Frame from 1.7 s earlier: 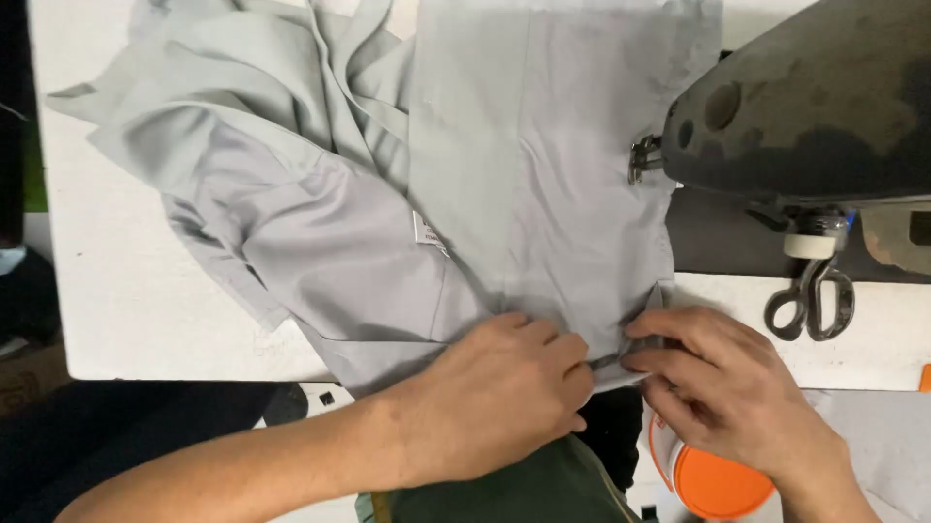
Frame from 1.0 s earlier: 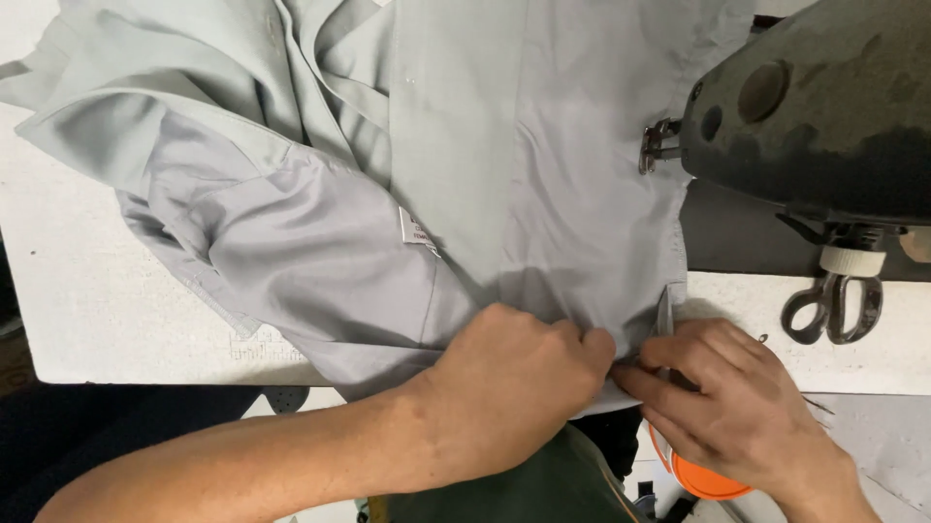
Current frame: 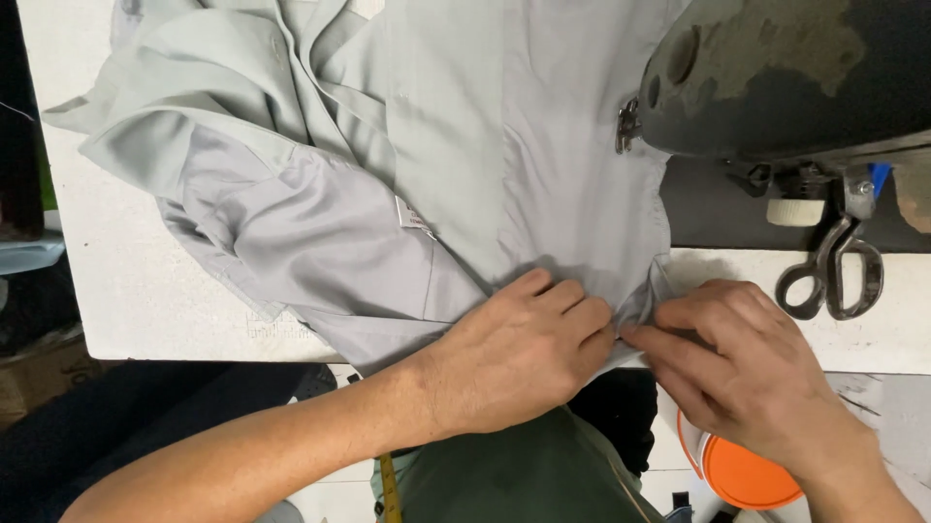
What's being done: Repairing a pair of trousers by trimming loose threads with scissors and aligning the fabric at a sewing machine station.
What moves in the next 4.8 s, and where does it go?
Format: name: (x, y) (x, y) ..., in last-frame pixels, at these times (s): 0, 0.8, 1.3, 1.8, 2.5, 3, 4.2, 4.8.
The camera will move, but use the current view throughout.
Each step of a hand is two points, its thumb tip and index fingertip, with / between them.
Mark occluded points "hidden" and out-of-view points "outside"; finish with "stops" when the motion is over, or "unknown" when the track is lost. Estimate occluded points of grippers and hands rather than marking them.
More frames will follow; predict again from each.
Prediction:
grey trousers: (407, 182) (428, 208) (461, 237) (463, 235) (457, 236) (451, 250) (434, 196) (438, 177)
left hand: (591, 333)/(588, 340) (612, 345)/(587, 370) (616, 349)/(613, 316) (632, 361)/(607, 326) (631, 343)/(595, 321) (666, 406)/(668, 401) (632, 329)/(639, 290) (634, 319)/(642, 271)
right hand: (658, 348)/(632, 326) (708, 382)/(689, 361) (674, 403)/(662, 374) (668, 383)/(654, 357) (664, 392)/(641, 360) (663, 387)/(641, 357) (662, 339)/(663, 290) (657, 371)/(639, 321)

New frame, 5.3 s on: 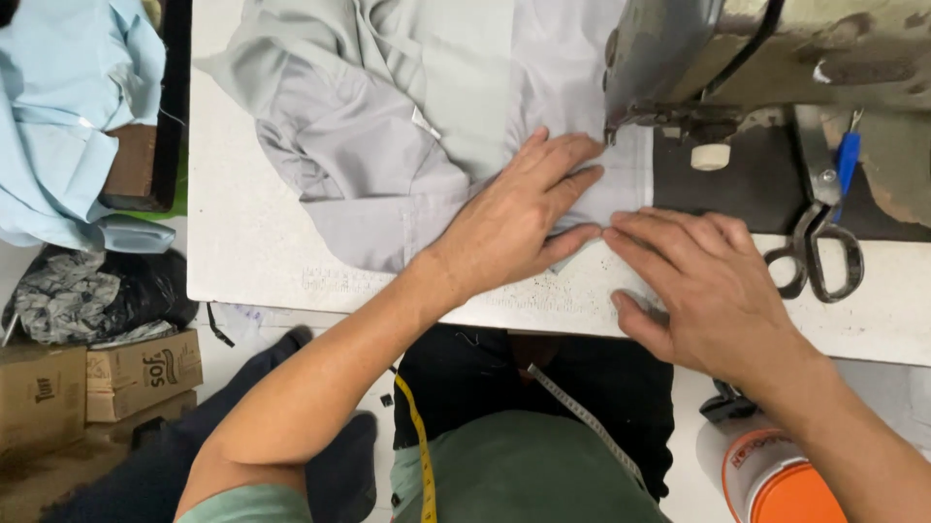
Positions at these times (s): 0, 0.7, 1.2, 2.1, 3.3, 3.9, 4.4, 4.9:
grey trousers: (436, 116) (440, 89) (439, 86) (442, 66) (433, 32) (441, 25) (378, 71) (341, 95)
large metal scissors: (819, 206) (819, 206) (819, 206) (819, 206) (819, 206) (819, 206) (816, 225) (632, 327)
left hand: (601, 229)/(601, 167) (594, 208)/(609, 194) (580, 236)/(601, 205) (575, 206)/(600, 175) (581, 177)/(605, 146) (624, 71)/outside (531, 84)/(507, 6) (457, 114)/(460, 55)
right hand: (615, 294)/(607, 235) (615, 291)/(614, 209) (617, 286)/(612, 204) (618, 242)/(624, 161) outside unknown

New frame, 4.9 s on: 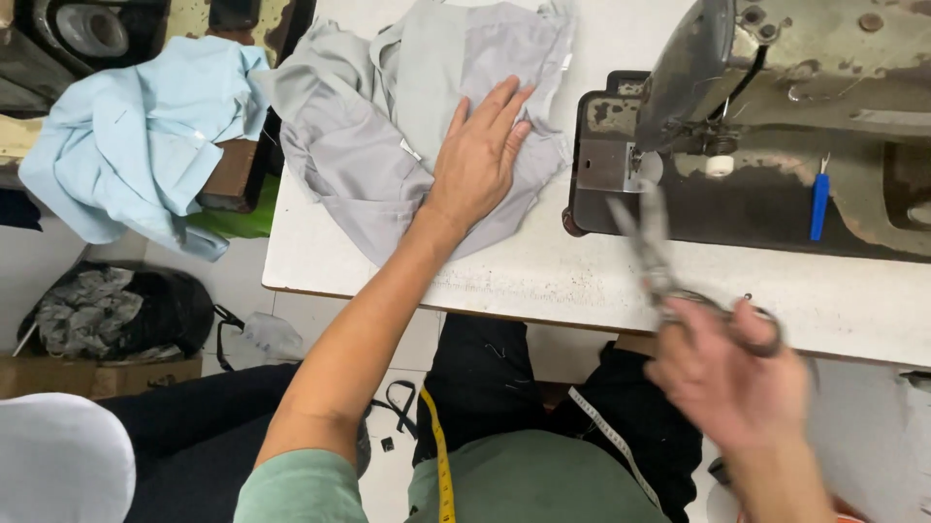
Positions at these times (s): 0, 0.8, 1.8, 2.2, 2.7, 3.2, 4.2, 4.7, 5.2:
large metal scissors: (666, 288) (771, 262) (782, 232) (782, 232) (782, 232) (825, 276) (835, 189) stops
left hand: (524, 128)/(530, 86) (717, 109)/(698, 70) (613, 147)/(620, 145) (645, 287)/(646, 293) (657, 203)/(647, 211) (649, 195)/(642, 201) (632, 158)/(633, 155) stops
right hand: (743, 301)/(664, 295) (763, 321)/(778, 267) (673, 202)/(662, 185) (663, 205)/(639, 182) (779, 229)/(787, 189) (747, 249)/(747, 265) (700, 174)/(711, 194) (679, 159)/(684, 192) (674, 157)/(680, 192)

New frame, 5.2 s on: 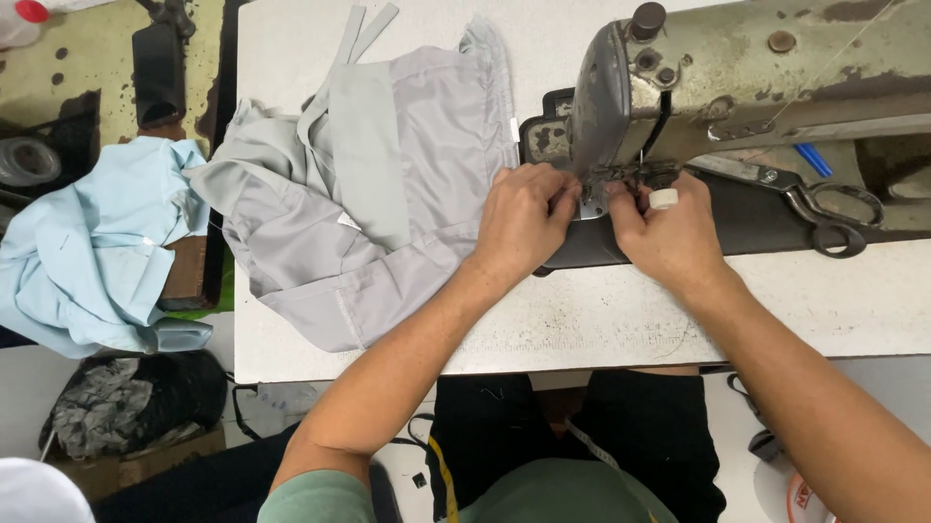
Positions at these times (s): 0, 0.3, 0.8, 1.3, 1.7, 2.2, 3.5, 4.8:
grey trousers: (368, 193) (368, 193) (368, 193) (368, 193) (368, 193) (368, 193) (368, 193) (403, 213)
left hand: (573, 190)/(573, 187) (574, 190)/(574, 187) (576, 190)/(576, 186) (573, 192)/(574, 187) (576, 189)/(575, 187) (576, 190)/(577, 189) (579, 189)/(578, 185) (406, 306)/(410, 300)
right hand: (617, 185)/(631, 221) (617, 184)/(631, 219) (614, 184)/(625, 215) (613, 186)/(622, 218) (608, 189)/(621, 216) (595, 192)/(613, 212) (589, 187)/(610, 213) (516, 334)/(518, 276)

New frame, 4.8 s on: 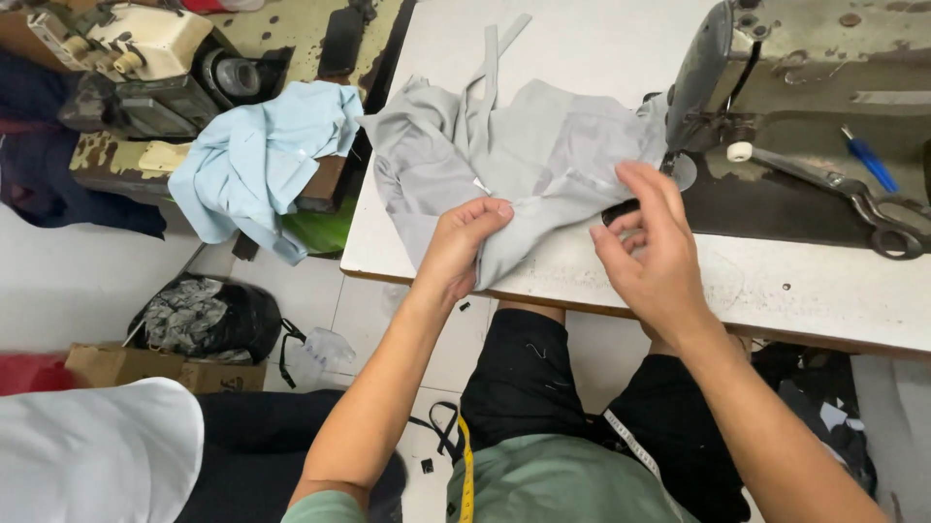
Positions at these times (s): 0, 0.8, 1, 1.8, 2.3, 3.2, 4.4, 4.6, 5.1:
grey trousers: (509, 167) (514, 182) (510, 177) (507, 187) (503, 187) (489, 245) (539, 246) (545, 228) (554, 239)
large metal scissors: (851, 193) (851, 193) (788, 164) (625, 302) (875, 276) (805, 295) stops
left hand: (509, 213)/(512, 211) (542, 231)/(546, 236) (549, 247)/(553, 256) (571, 283)/(572, 291) (594, 167)/(581, 180) (598, 188)/(597, 175) unknown
right hand: (601, 229)/(615, 180) (624, 230)/(615, 222) (758, 189)/(787, 154) (608, 316)/(631, 306) (777, 243)/(758, 220) (599, 198)/(592, 208) (616, 136)/(613, 124) (612, 122)/(627, 114) (623, 101)/(623, 74)

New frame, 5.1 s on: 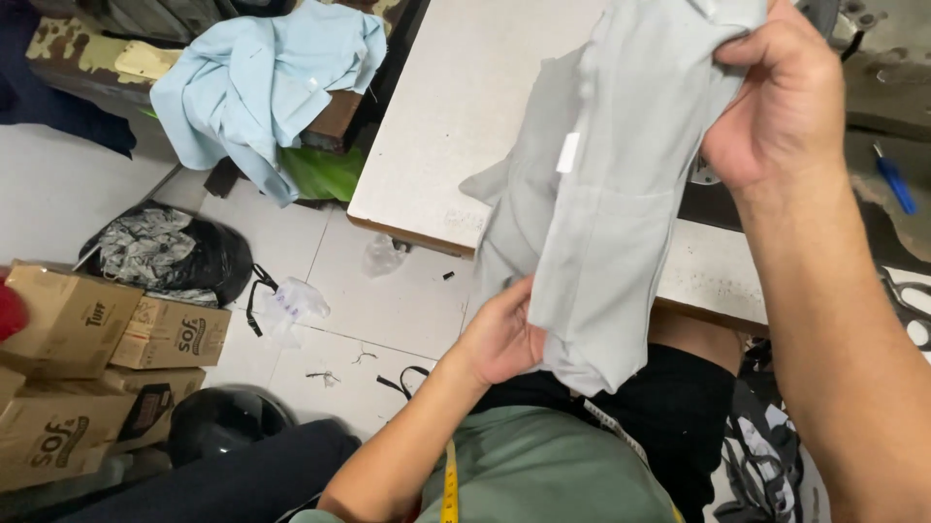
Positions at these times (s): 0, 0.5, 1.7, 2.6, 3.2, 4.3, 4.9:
grey trousers: (596, 203) (597, 224) (563, 289) (514, 291) (762, 301) (557, 369) (573, 381)
left hand: (539, 273)/(580, 271) (421, 135)/(420, 146) (522, 215)/(527, 235) (451, 209)/(484, 212) (660, 378)/(688, 361) (709, 224)/(795, 226) (630, 348)/(665, 333)
right hand: (726, 56)/(739, 23) (763, 268)/(782, 265) (578, 192)/(566, 211) (604, 237)/(550, 245) outside/(906, 225) (612, 357)/(592, 344) (667, 405)/(737, 433)

